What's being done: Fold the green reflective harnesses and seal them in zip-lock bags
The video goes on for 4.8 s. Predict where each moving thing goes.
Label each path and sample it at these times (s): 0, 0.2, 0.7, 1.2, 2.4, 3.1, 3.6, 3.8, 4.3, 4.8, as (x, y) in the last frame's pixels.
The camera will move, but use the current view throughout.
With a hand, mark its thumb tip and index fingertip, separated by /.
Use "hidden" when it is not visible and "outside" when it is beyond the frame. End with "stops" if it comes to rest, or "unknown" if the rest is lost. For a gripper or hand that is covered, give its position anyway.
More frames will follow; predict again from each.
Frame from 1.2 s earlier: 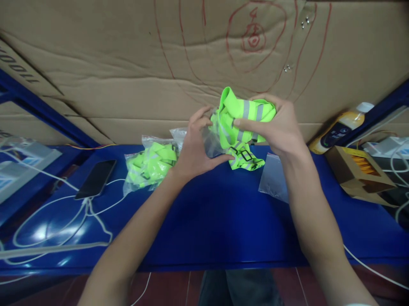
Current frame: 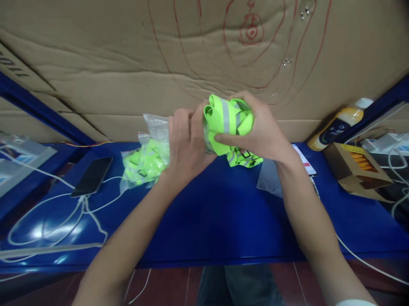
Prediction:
green reflective harness: (228, 122) (229, 120) (224, 119) (231, 113) (219, 129) (217, 132) (219, 133) (216, 134) (215, 138) (216, 129)
clear zip-lock bag: (182, 132) (189, 126) (194, 127) (188, 123) (202, 139) (203, 138) (200, 137) (199, 137) (208, 141) (208, 135)
left hand: (231, 142)/(211, 105) (233, 142)/(203, 97) (234, 146)/(205, 108) (226, 147)/(211, 101) (235, 155)/(216, 120) (231, 151)/(212, 116) (233, 157)/(215, 98) (224, 156)/(213, 112) (226, 153)/(216, 131) (227, 145)/(211, 118)
right hand: (214, 142)/(225, 110) (217, 135)/(227, 110) (217, 127)/(227, 125) (222, 123)/(230, 117) (220, 129)/(213, 126) (228, 131)/(207, 121) (221, 132)/(207, 124) (222, 129)/(208, 120) (214, 144)/(208, 118) (219, 131)/(210, 111)

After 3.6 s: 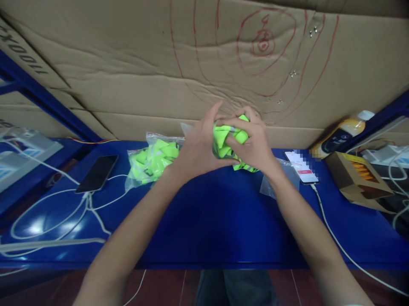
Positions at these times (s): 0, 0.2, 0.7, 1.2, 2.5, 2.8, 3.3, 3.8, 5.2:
green reflective harness: (228, 138) (226, 138) (224, 142) (225, 133) (216, 136) (216, 135) (209, 127) (212, 138) (215, 156)
clear zip-lock bag: (210, 140) (209, 141) (216, 145) (217, 138) (213, 136) (214, 136) (208, 129) (211, 139) (214, 149)
left hand: (240, 161)/(227, 104) (231, 159)/(224, 117) (233, 156)/(225, 135) (234, 149)/(220, 123) (228, 151)/(217, 120) (226, 148)/(218, 117) (217, 135)/(210, 115) (231, 146)/(210, 119) (219, 121)/(224, 130)
right hand: (230, 136)/(217, 128) (231, 134)/(219, 124) (223, 148)/(219, 123) (229, 135)/(221, 116) (218, 149)/(219, 128) (215, 144)/(218, 142) (207, 164)/(204, 153) (231, 150)/(223, 149) (218, 144)/(224, 153)

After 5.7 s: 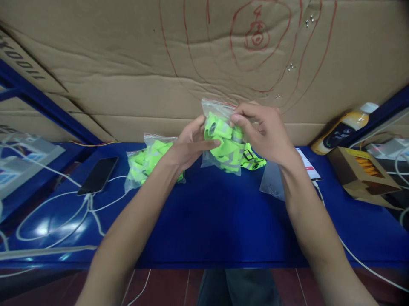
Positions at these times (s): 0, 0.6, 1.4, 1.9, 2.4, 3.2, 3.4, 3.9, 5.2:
green reflective harness: (224, 142) (228, 140) (224, 139) (232, 165) (233, 155) (219, 142) (218, 142) (212, 147) (232, 181)
clear zip-lock bag: (222, 137) (225, 136) (221, 136) (230, 159) (232, 150) (218, 139) (217, 138) (212, 143) (232, 178)
left hand: (228, 143)/(228, 120) (235, 139)/(229, 132) (238, 142)/(234, 131) (239, 145)/(242, 139) (230, 133)/(231, 136) (207, 114)/(211, 123) (202, 110)/(207, 124) (199, 117)/(201, 128) (222, 161)/(221, 163)
right hand: (228, 115)/(233, 131) (233, 116)/(232, 124) (226, 131)/(220, 132) unknown

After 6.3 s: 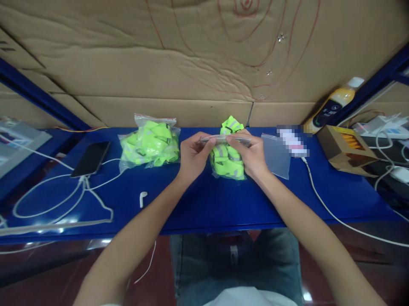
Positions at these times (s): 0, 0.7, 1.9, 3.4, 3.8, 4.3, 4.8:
green reflective harness: (228, 161) (226, 166) (212, 147) (212, 151) (206, 147) (191, 132) (193, 129)
clear zip-lock bag: (228, 157) (226, 162) (211, 149) (212, 151) (206, 146) (191, 131) (197, 125)
clear zip-lock bag: (276, 156) (276, 156) (276, 156) (276, 156) (272, 156) (273, 140) (222, 114)
left hand: (217, 139)/(217, 143) (220, 143)/(220, 145) (153, 198)/(158, 186) (191, 169)/(184, 153) (211, 167)/(226, 154) (223, 145)/(225, 136) (218, 137)/(189, 110)
right hand: (226, 140)/(229, 138) (222, 141)/(224, 143) (209, 155)/(219, 137) (247, 138)/(246, 127) (273, 140)/(273, 136) (283, 125)/(283, 123) (243, 130)/(244, 132)

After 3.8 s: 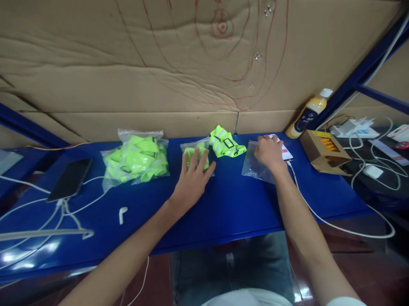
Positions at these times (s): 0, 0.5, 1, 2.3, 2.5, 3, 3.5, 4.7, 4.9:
green reflective harness: (195, 158) (177, 147) stops
clear zip-lock bag: (195, 157) (177, 147) (180, 145) stops
green reflective harness: (226, 143) (226, 143) (226, 143) (226, 143) (226, 143) (223, 143) (227, 137) (274, 113) (254, 118)
clear zip-lock bag: (259, 162) (258, 148) (205, 133) (203, 158) (201, 163) (195, 165) (206, 173) (209, 187) (209, 187)
left hand: (201, 178)/(215, 163) (210, 157)/(212, 148) (204, 151)/(174, 126) (213, 175)/(205, 136) (213, 182)/(210, 143) (203, 152)/(204, 144) (212, 157)/(211, 160) (244, 141)/(246, 136) (228, 116)/(222, 111)
right hand: (259, 146)/(259, 143) (267, 133)/(267, 131) (228, 143)/(230, 143) (213, 172)/(223, 179) (209, 180)/(217, 186) (228, 144)/(229, 138) (239, 115)/(238, 125) (399, 29)/(332, 59) (326, 31)/(302, 72)

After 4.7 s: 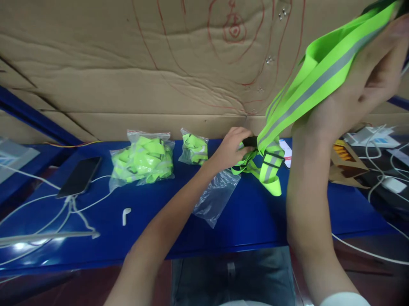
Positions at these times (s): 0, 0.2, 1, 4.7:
green reflective harness: (288, 119) (264, 123) (223, 139) (226, 151)
left hand: (252, 146)/(254, 141) (237, 120)/(231, 114) (224, 99)/(220, 112) unknown
right hand: outside/(361, 61) (352, 31)/(321, 75) (238, 100)/(222, 97) (232, 101)/(228, 120)

